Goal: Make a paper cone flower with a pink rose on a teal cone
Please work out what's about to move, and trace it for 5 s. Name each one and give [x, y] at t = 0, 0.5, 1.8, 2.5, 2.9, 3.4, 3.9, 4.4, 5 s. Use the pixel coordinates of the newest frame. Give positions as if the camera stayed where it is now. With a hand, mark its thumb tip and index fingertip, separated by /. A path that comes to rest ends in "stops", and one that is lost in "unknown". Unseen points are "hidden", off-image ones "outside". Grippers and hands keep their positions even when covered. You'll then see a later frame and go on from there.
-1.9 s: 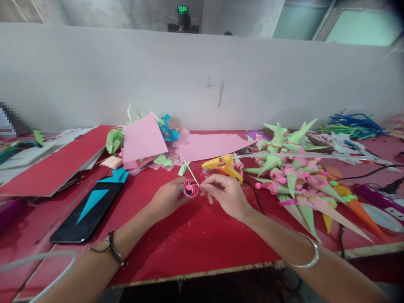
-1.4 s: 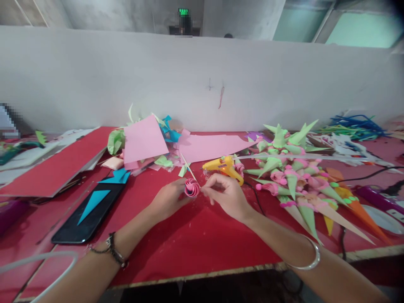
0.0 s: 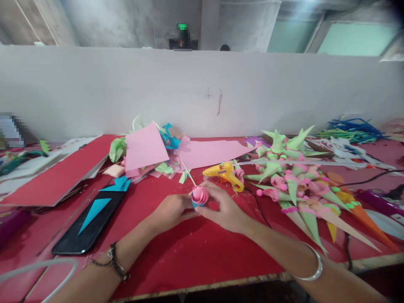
teal paper cone with pink rose: [199, 199] [200, 199] [201, 200] [201, 196] [197, 194] [193, 190] [190, 195] [189, 198] [185, 196]
left hand: [201, 214]/[200, 212] [202, 212]/[201, 209] [201, 214]/[192, 226] [201, 217]/[194, 224] [199, 205]/[198, 205] [195, 197]/[196, 201] [196, 202]/[199, 196] [197, 208]/[201, 199] [194, 205]/[198, 195]
right hand: [197, 208]/[196, 201] [198, 208]/[197, 201] [194, 217]/[191, 209] [195, 212]/[195, 211] [193, 214]/[192, 213] [194, 213]/[195, 220] [193, 217]/[195, 224] stops

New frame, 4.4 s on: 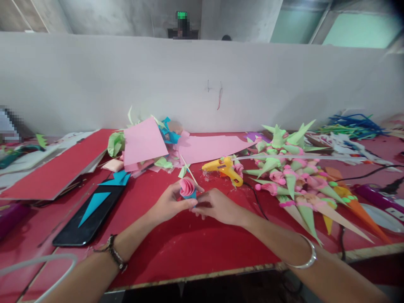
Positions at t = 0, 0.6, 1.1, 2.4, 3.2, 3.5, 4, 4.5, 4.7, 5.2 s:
small plastic bag of green clay: [163, 162] [163, 162] [163, 162] [168, 167] [185, 191] [189, 196] [186, 194] [187, 193] [189, 188] [190, 189]
left hand: [196, 201]/[200, 193] [193, 198]/[197, 189] [193, 196]/[193, 201] [170, 175]/[175, 164] [198, 203]/[194, 181] [201, 209]/[198, 188] [190, 186]/[188, 188] [193, 184]/[186, 188] [198, 191]/[192, 186] [196, 191]/[195, 180]
right hand: [191, 210]/[194, 217] [190, 211]/[193, 220] [191, 216]/[195, 221] [194, 210]/[201, 211] [197, 192]/[190, 188] [194, 202]/[187, 195] [198, 196]/[190, 188] [195, 200]/[190, 192] [196, 195]/[196, 194] [197, 198]/[190, 192]

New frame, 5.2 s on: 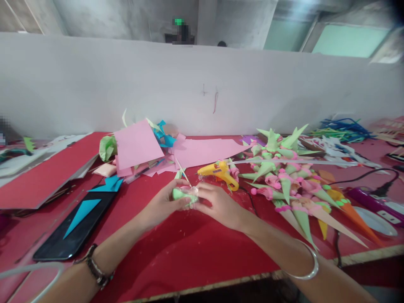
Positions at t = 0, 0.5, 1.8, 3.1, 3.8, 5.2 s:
small plastic bag of green clay: [184, 195] [184, 204] [172, 196] [169, 216] [152, 185] [140, 194]
green clay ball: hidden hidden [192, 195] [194, 201] [199, 206] hidden
left hand: [190, 197]/[189, 185] [192, 205]/[194, 214] [178, 186]/[175, 199] [186, 199]/[180, 211] [155, 186]/[160, 184] unknown
right hand: [192, 204]/[185, 198] [192, 206]/[191, 214] [191, 202]/[191, 194] [194, 204]/[189, 203] [195, 198]/[198, 213] outside/[150, 212]

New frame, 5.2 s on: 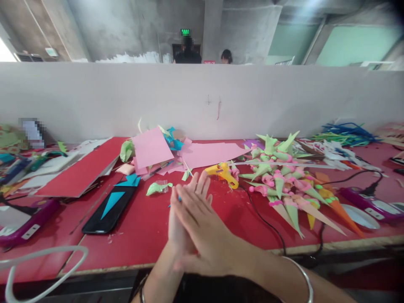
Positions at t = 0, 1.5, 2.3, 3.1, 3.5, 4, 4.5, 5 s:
teal paper cone with pink rose: [179, 199] [179, 199] [179, 199] [179, 199] [187, 189] [191, 186] stops
green clay ball: hidden [188, 225] [201, 199] [212, 176] [202, 185] [209, 176] [206, 180] [204, 182]
right hand: [171, 262]/[171, 194] [163, 243]/[174, 188] [167, 242]/[170, 193] [207, 177]/[200, 177] [199, 187]/[195, 187] [208, 179]/[203, 172] [206, 183]/[202, 177] [205, 185]/[199, 180]

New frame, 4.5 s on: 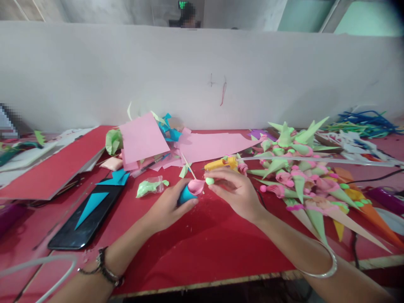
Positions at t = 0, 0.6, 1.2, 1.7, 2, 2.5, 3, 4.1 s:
teal paper cone with pink rose: [191, 191] [192, 192] [191, 192] [190, 192] [191, 193] [190, 196] [191, 200] [191, 205]
green clay ball: [210, 181] [207, 184] [207, 184] [205, 185] [204, 186] [204, 188] [205, 194] [203, 195]
left hand: [196, 200]/[196, 186] [195, 200]/[195, 187] [193, 197]/[193, 184] [187, 196]/[193, 184] [187, 197]/[194, 186] [193, 202]/[195, 196] [199, 206]/[198, 205] [201, 214]/[193, 212]
right hand: [210, 186]/[205, 177] [209, 188]/[200, 182] [209, 186]/[202, 181] [207, 188]/[201, 182] [207, 189]/[200, 183] [207, 193]/[200, 184] [204, 201]/[199, 192] [205, 198]/[200, 195]

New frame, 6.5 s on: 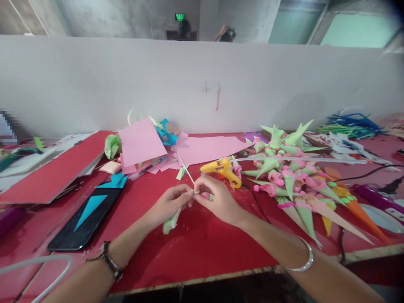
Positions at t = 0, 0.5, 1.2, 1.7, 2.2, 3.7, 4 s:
teal paper cone with pink rose: [194, 196] [194, 196] [194, 196] [194, 196] [194, 196] [187, 181] [188, 185]
small plastic bag of green clay: [172, 221] [149, 184] stops
green clay ball: [211, 197] [211, 197] [211, 197] [211, 197] [211, 197] [186, 165] [186, 168]
small pinch of green clay: [196, 192] [195, 189] hidden hidden [175, 186] hidden hidden
left hand: [194, 193]/[191, 203] [178, 181]/[177, 174] [194, 191]/[196, 198] [187, 185]/[188, 190] [184, 187]/[187, 181] [188, 185]/[192, 188] [193, 190]/[198, 194]
right hand: [194, 195]/[194, 195] [196, 192]/[190, 187] [195, 194]/[191, 195] [203, 182]/[200, 183] [201, 185]/[202, 187] [205, 182]/[202, 185] [205, 182]/[199, 180]

